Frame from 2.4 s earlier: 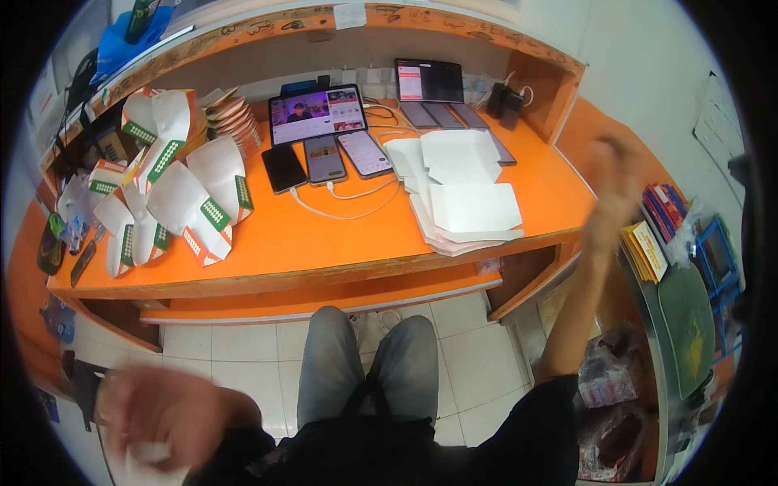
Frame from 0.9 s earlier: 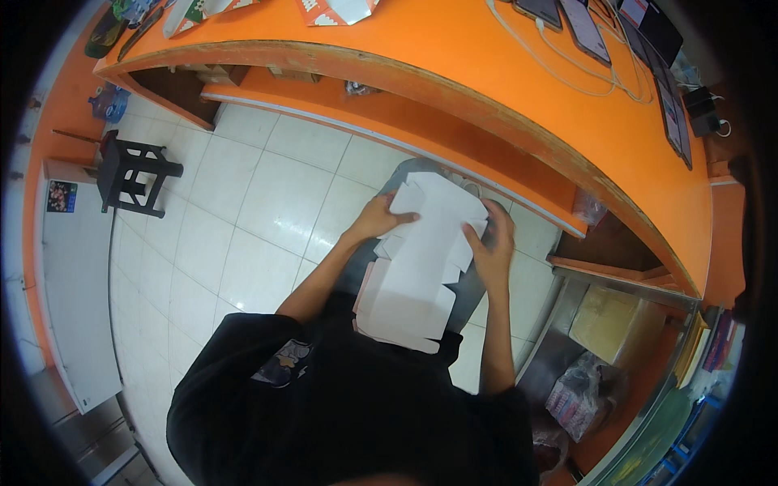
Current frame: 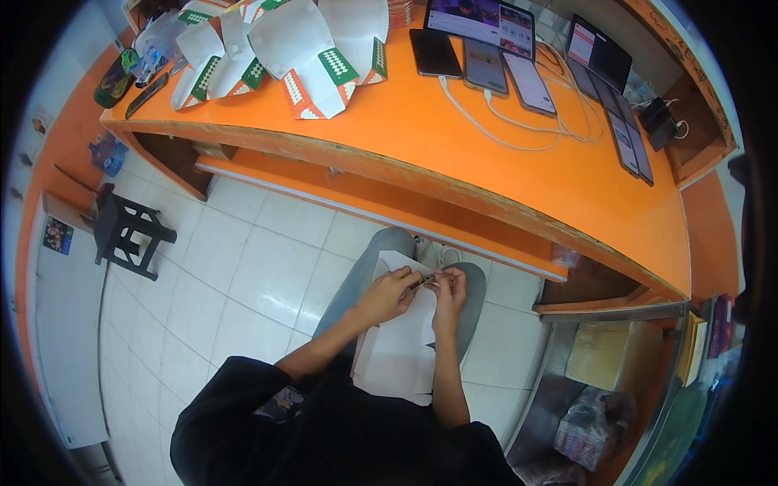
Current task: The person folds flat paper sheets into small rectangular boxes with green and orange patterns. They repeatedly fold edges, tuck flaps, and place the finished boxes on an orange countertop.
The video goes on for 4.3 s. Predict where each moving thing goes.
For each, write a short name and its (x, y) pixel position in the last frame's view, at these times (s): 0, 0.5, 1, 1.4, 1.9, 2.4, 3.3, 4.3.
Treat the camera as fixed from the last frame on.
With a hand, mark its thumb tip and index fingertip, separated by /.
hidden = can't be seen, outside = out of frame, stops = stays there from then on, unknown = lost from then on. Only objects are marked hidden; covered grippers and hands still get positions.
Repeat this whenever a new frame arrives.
green, orange and yellow paper box: (405, 326) (412, 328) (414, 329) (418, 327) (425, 320) (432, 319) (445, 329) (448, 349)
left hand: (416, 293)/(420, 280) (430, 292)/(424, 287) (422, 292)/(418, 285) (420, 297)/(418, 292) (401, 286)/(397, 298) (407, 300)/(404, 299) (424, 334)/(425, 306) (399, 326)/(398, 318)
right hand: (439, 275)/(445, 270) (439, 295)/(451, 291) (427, 299)/(429, 293) (423, 295)/(427, 292) (386, 320)/(413, 283) (426, 312)/(431, 305) (436, 308)/(441, 306) (428, 324)/(427, 321)

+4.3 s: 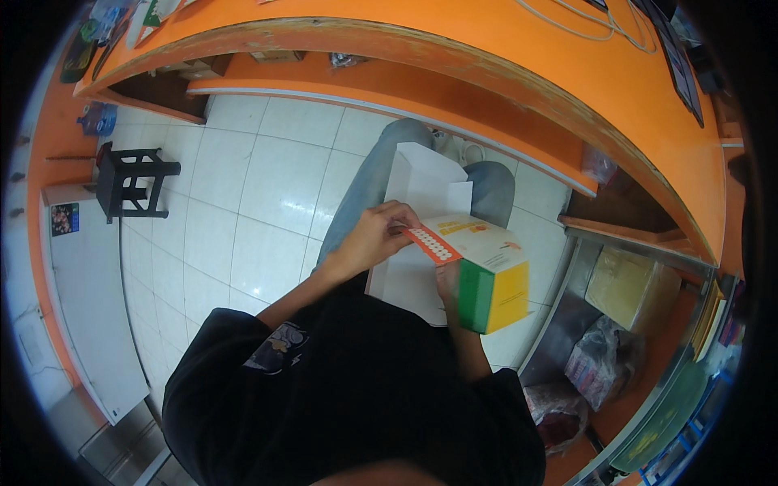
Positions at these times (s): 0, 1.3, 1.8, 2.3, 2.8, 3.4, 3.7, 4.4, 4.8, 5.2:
green, orange and yellow paper box: (472, 265) (494, 227) (487, 229) (500, 215) (501, 212) (443, 137) (460, 158) (413, 160) (384, 184) (404, 184)
left hand: (416, 236)/(415, 227) (428, 228)/(433, 215) (429, 204)/(429, 188) (435, 217)/(432, 207) (431, 213)/(427, 202) (395, 180)/(389, 168) (424, 209)/(418, 179) (441, 207)/(434, 208) (429, 217)/(432, 203) (425, 212)/(425, 198)
right hand: (449, 233)/(448, 230) (440, 216)/(439, 214) (435, 200)/(438, 189) (441, 209)/(440, 205) (440, 203)/(438, 199) (461, 206)/(470, 188) (455, 209)/(456, 204) (449, 212)/(450, 212) (441, 208)/(444, 211) (429, 222)/(428, 221)

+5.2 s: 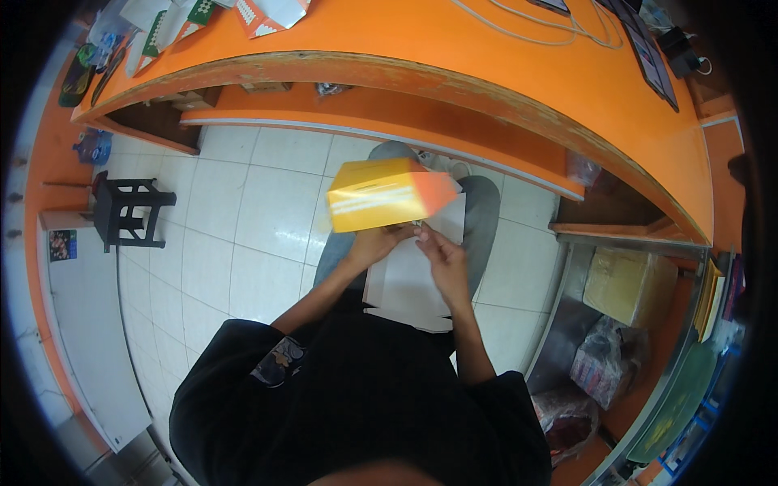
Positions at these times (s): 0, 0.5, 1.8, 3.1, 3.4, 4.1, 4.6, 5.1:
green, orange and yellow paper box: (391, 203) (393, 201) (411, 216) (397, 253) (404, 254) (401, 248) (394, 225) (460, 204)
left hand: (414, 229)/(413, 216) (425, 226)/(416, 215) (435, 225)/(438, 217) (418, 202)/(413, 200) (416, 210)/(413, 207) (430, 233)/(431, 219) (417, 215)/(431, 203) (401, 210)/(411, 203)
right hand: (418, 237)/(417, 237) (420, 235)/(433, 211) (448, 221)/(450, 218) (425, 230)/(436, 213) (445, 224)/(449, 219) (439, 231)/(439, 223) (396, 260)/(439, 209) (471, 223)/(478, 210)

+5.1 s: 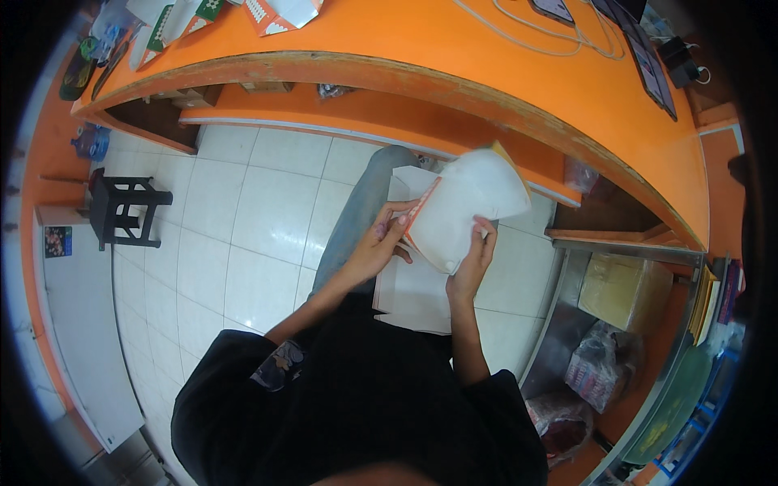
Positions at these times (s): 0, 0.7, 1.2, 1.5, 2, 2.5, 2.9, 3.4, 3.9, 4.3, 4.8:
green, orange and yellow paper box: (462, 209) (469, 188) (479, 184) (473, 174) (283, 16) outside (280, 8) stops
green, orange and yellow paper box: hidden hidden hidden hidden hidden hidden (424, 240) (420, 258) (421, 265) (424, 267) (440, 263)
left hand: (405, 214)/(414, 208) (423, 237)/(422, 216) (412, 250)/(427, 206) (411, 250)/(426, 223) (249, 178)/(212, 157) (256, 19)/(250, 8) (340, 121)/(330, 109) (391, 208)/(390, 185) (395, 222)/(388, 205) (420, 227)/(416, 217) (437, 222)/(432, 210)
right hand: (472, 228)/(479, 215) (469, 225)/(489, 224) (438, 262)/(470, 215) (450, 261)/(467, 226) (490, 251)/(488, 218) (464, 218)/(459, 210) (443, 204)/(465, 179) (427, 201)/(439, 189) (445, 195)/(449, 187) (433, 205)/(440, 207) (445, 219)/(447, 211)

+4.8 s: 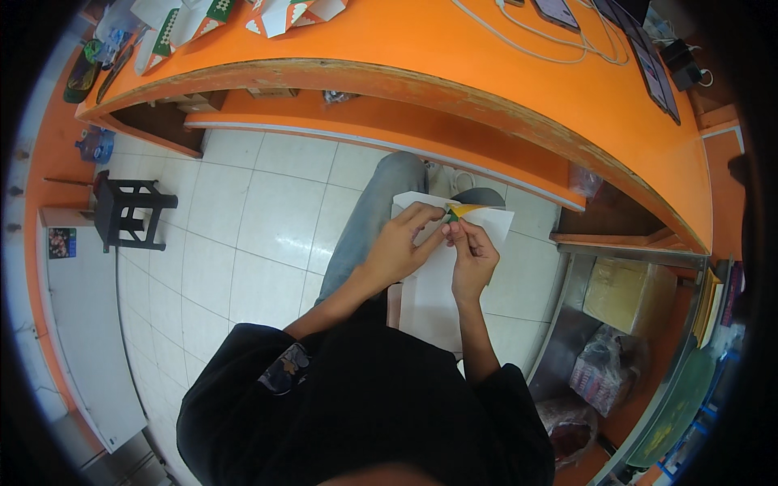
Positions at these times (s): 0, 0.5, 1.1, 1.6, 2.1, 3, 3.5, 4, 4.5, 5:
green, orange and yellow paper box: (447, 270) (450, 272) (471, 257) (462, 253) (459, 239) (478, 237) (461, 216) (443, 192) (472, 239) (491, 238)
left hand: (445, 229)/(440, 217) (442, 234)/(440, 223) (431, 220)/(433, 203) (434, 226)/(433, 207) (441, 236)/(445, 225) (442, 237)/(447, 226) (437, 242)/(439, 200) (406, 191)/(400, 167) (410, 239)/(401, 240) (423, 229)/(426, 221)
right hand: (453, 226)/(454, 217) (450, 236)/(454, 227) (437, 240)/(461, 201) (442, 245)/(453, 226) (449, 238)/(455, 224) (455, 235)/(454, 226) (439, 211)/(459, 191) (396, 240)/(405, 229) (418, 239)/(420, 236) (432, 234)/(443, 219)

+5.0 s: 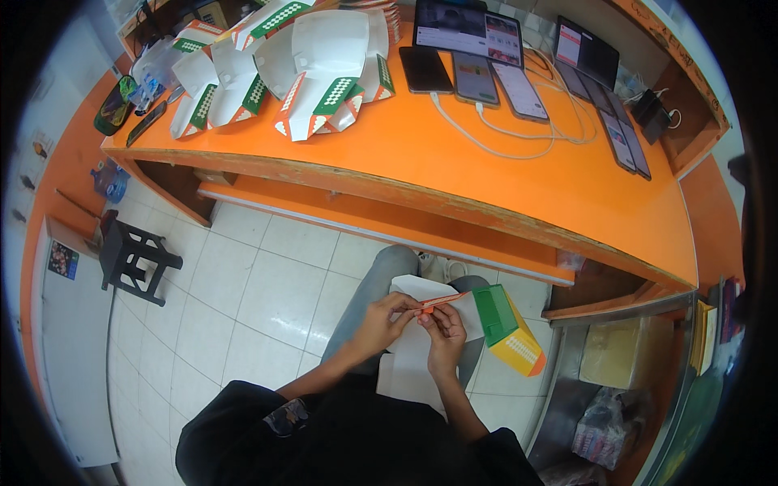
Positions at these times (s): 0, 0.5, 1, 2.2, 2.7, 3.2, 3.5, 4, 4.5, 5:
green, orange and yellow paper box: (477, 318) (478, 306) (487, 316) (401, 312) (445, 290) (406, 266) (388, 327) (383, 313) (364, 286) (400, 302)
left hand: (415, 313)/(417, 306) (418, 309)/(418, 305) (423, 313)/(426, 306) (382, 277)/(371, 271) (428, 323)/(407, 262) (407, 304)/(404, 293) (402, 321)/(401, 311) (418, 313)/(420, 303) (409, 319)/(410, 308) (406, 321)/(407, 343)
right hand: (423, 317)/(433, 304) (423, 314)/(431, 307) (431, 308)/(437, 301) (447, 310)/(469, 293) (441, 312)/(446, 302) (430, 316)/(432, 312) (431, 309)/(432, 305) (436, 308)/(436, 308) (419, 319)/(417, 316) (414, 326)/(428, 327)

